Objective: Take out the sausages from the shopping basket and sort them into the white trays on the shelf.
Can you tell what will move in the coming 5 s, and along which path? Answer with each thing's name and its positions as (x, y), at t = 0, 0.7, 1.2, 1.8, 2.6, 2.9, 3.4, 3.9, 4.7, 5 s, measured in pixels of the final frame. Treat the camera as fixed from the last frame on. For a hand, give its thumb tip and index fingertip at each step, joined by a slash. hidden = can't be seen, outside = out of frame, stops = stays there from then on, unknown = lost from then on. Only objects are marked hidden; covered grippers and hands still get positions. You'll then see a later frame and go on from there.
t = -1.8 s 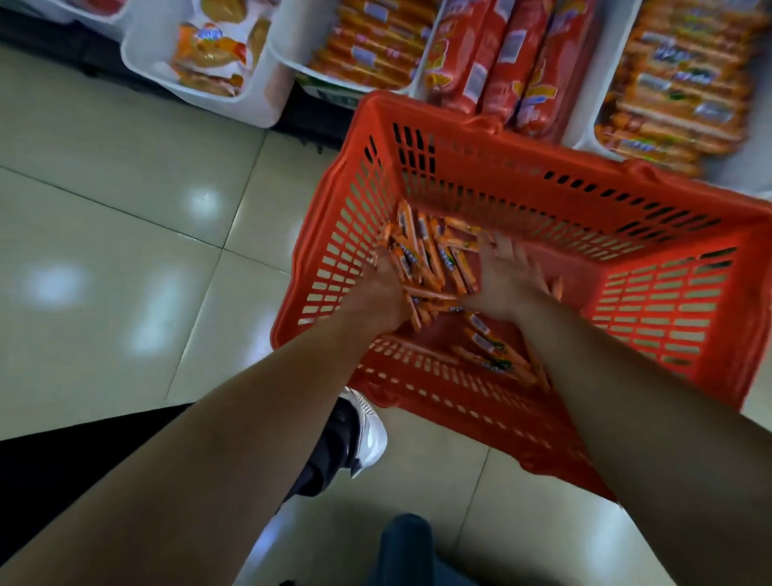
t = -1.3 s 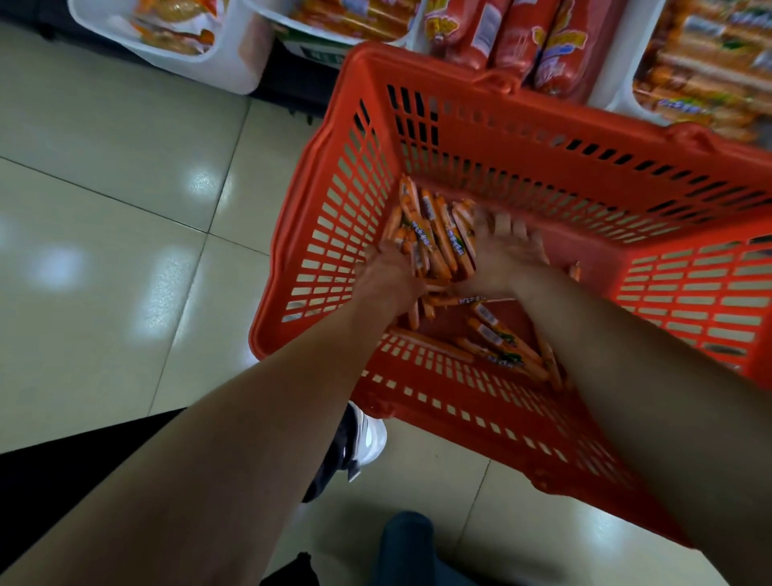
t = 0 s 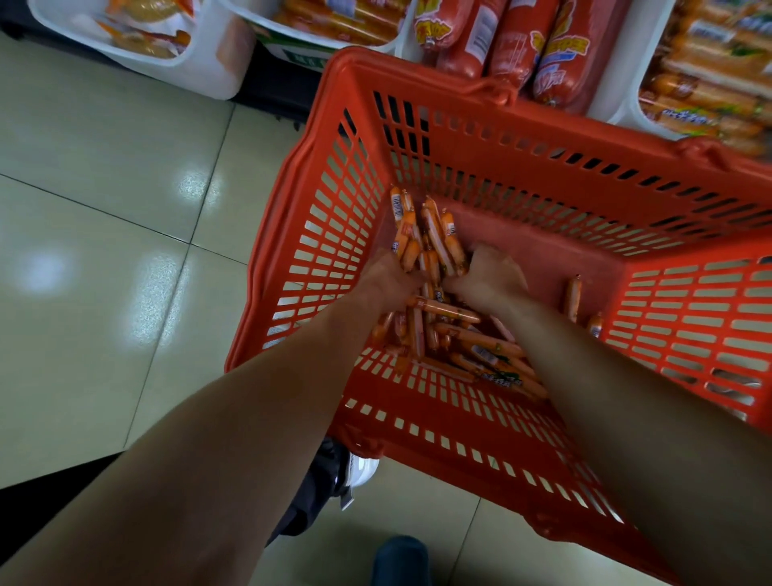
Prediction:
bunch of thin orange sausages: (463, 275) (491, 287) (557, 282) outside (707, 87) (678, 99) (651, 105) (661, 107) (652, 112) (651, 114)
bunch of thin orange sausages: (401, 266) (412, 270) (408, 250) (492, 51) (556, 29) (558, 23) (549, 29) (544, 36) (552, 42) (553, 29)
left hand: (431, 272)/(417, 266) (435, 262)/(420, 246) (454, 242)/(428, 227) (683, 26)/outside (654, 7)/outside outside (646, 7)/outside (640, 20)/outside (637, 33)/outside (631, 25)/outside
right hand: (439, 280)/(456, 267) (460, 282)/(470, 293) (524, 298)/(544, 315) outside (703, 96)/(738, 89) (686, 122)/(732, 22) (640, 98)/(700, 0) (681, 126)/outside (710, 47)/outside (692, 58)/outside

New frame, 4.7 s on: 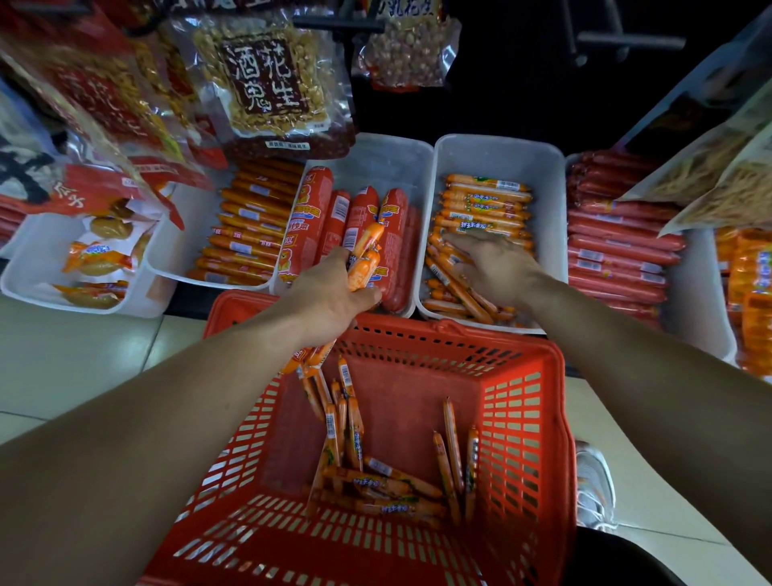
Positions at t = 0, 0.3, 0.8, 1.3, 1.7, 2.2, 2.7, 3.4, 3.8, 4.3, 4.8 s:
bunch of thin orange sausages: (460, 283) (460, 284) (461, 281) (485, 297) (485, 297) (485, 297) hidden hidden hidden hidden hidden
bunch of thin orange sausages: (343, 295) (341, 289) (376, 246) (509, 233) (500, 232) (496, 235) hidden hidden hidden hidden hidden
left hand: (384, 287)/(364, 265) (381, 282)/(362, 265) (412, 247)/(393, 226) (511, 260)/(514, 228) (491, 290)/(491, 216) (484, 285)/(496, 255) (472, 272)/(493, 239) (484, 244)/(500, 211) (498, 259)/(514, 227) (503, 262)/(515, 221) (510, 246)/(509, 205)
right hand: (454, 264)/(445, 232) (447, 270)/(448, 234) (461, 288)/(472, 219) (581, 285)/(579, 284) (580, 290)/(577, 307) (582, 293)/(580, 311) (585, 295)/(582, 312) stops

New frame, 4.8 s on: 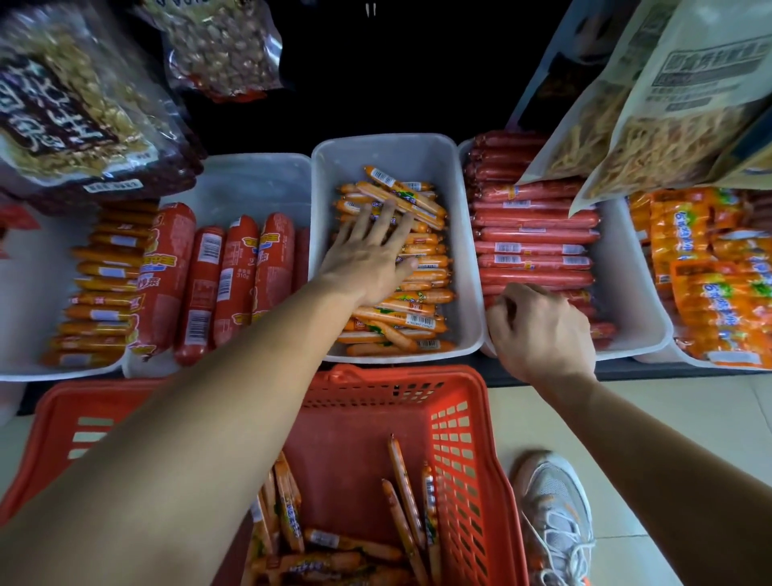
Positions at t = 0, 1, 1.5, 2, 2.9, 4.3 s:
bunch of thin orange sausages: hidden hidden hidden (340, 536) (332, 574) (356, 481)
bunch of thin orange sausages: hidden hidden (210, 485) (226, 475) (230, 495) (247, 504)
left hand: (416, 255)/(408, 208) outside/(183, 543) outside/(208, 520) (300, 503)/(225, 449) (273, 498)/(232, 467) (274, 541)/(270, 535)
right hand: (502, 302)/(508, 319) (335, 526)/(346, 442) (361, 549)/(416, 480) (324, 565)/(364, 488) outside/(342, 566) (339, 514)/(365, 473)

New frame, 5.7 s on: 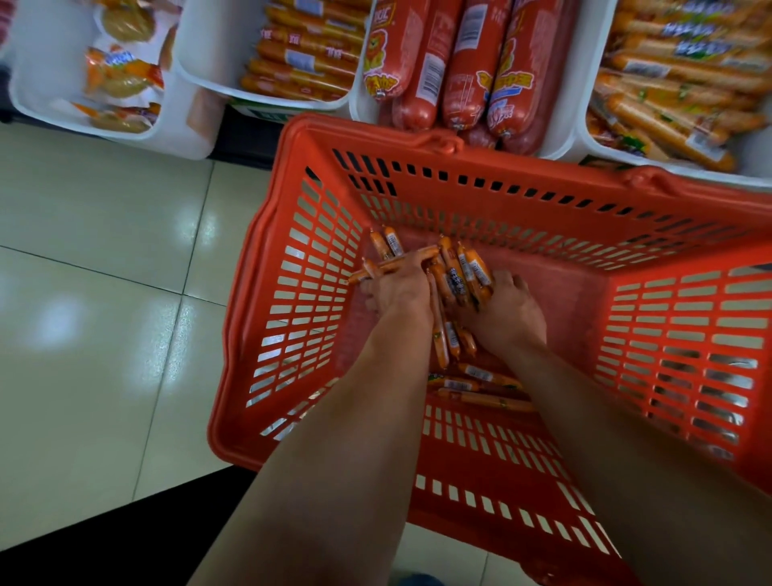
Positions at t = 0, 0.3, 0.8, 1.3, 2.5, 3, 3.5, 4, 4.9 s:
bunch of thin orange sausages: (473, 280) (478, 290) (478, 294) (475, 295) (512, 324) (635, 401) hidden outside (710, 53)
bunch of thin orange sausages: (391, 257) (391, 253) (391, 251) (390, 248) (424, 283) (409, 310) (462, 77) (417, 15) (449, 13)
left hand: (418, 242)/(374, 281) (409, 229)/(376, 282) (419, 246)/(374, 253) (431, 248)/(368, 262) (431, 285)/(420, 267) (446, 289)/(424, 249) outside outside outside
right hand: (451, 306)/(490, 280) (455, 323)/(492, 295) (460, 327)/(492, 300) (442, 332)/(493, 291) (486, 320)/(505, 305) (540, 355)/(555, 327) unknown

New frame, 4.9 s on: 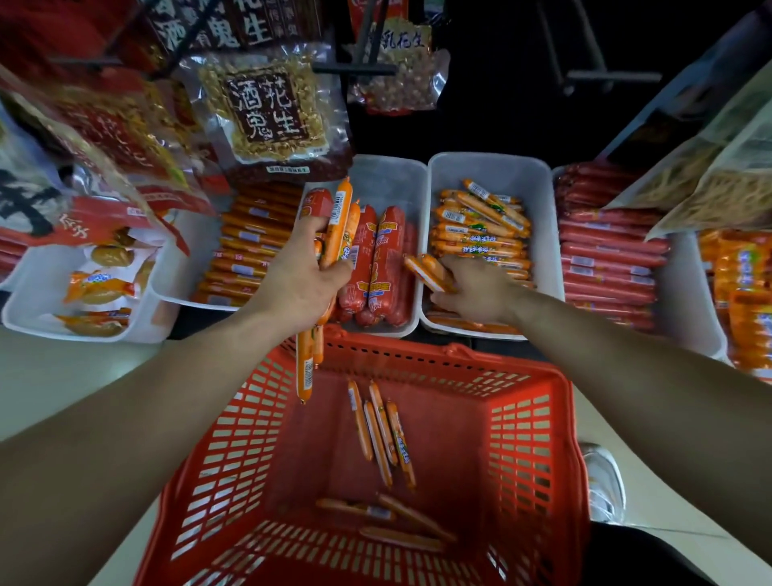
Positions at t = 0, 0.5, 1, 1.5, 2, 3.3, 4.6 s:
bunch of thin orange sausages: (456, 290) (475, 302) (511, 302) (511, 302) (511, 302) (520, 300) (501, 304)
bunch of thin orange sausages: (323, 278) (322, 282) (384, 270) (399, 256) (423, 230) hidden hidden
left hand: (351, 255)/(337, 221) (348, 257)/(336, 224) (404, 242)/(389, 216) (406, 219)/(405, 214) (420, 246)/(422, 233) (493, 306)/(488, 251) (483, 274)/(489, 241)
right hand: (431, 297)/(441, 284) (465, 291)/(455, 270) (368, 349)/(380, 343) (393, 313)/(410, 311) (497, 297)/(494, 266) (512, 287)/(502, 258) (520, 278)/(509, 259)

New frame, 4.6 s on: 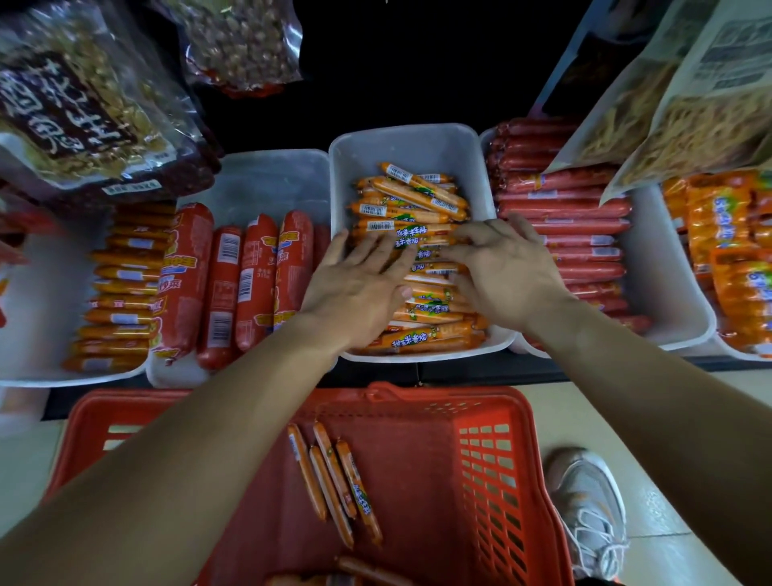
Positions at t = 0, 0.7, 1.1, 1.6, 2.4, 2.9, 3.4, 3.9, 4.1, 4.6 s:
left hand: (409, 279)/(413, 235) (439, 212)/(429, 172) (438, 227)/(425, 185) (424, 257)/(413, 226) (433, 237)/(412, 200) (430, 238)/(414, 199) (438, 273)/(420, 227) (238, 505)/(240, 464) outside/(241, 545) outside
right hand: (457, 276)/(442, 254) (486, 262)/(489, 209) (484, 264)/(488, 210) (484, 264)/(488, 211) (484, 265)/(487, 210) (485, 265)/(488, 210) (460, 279)/(486, 218) (377, 462)/(403, 395) (373, 568)/(386, 505) outside/(376, 585)

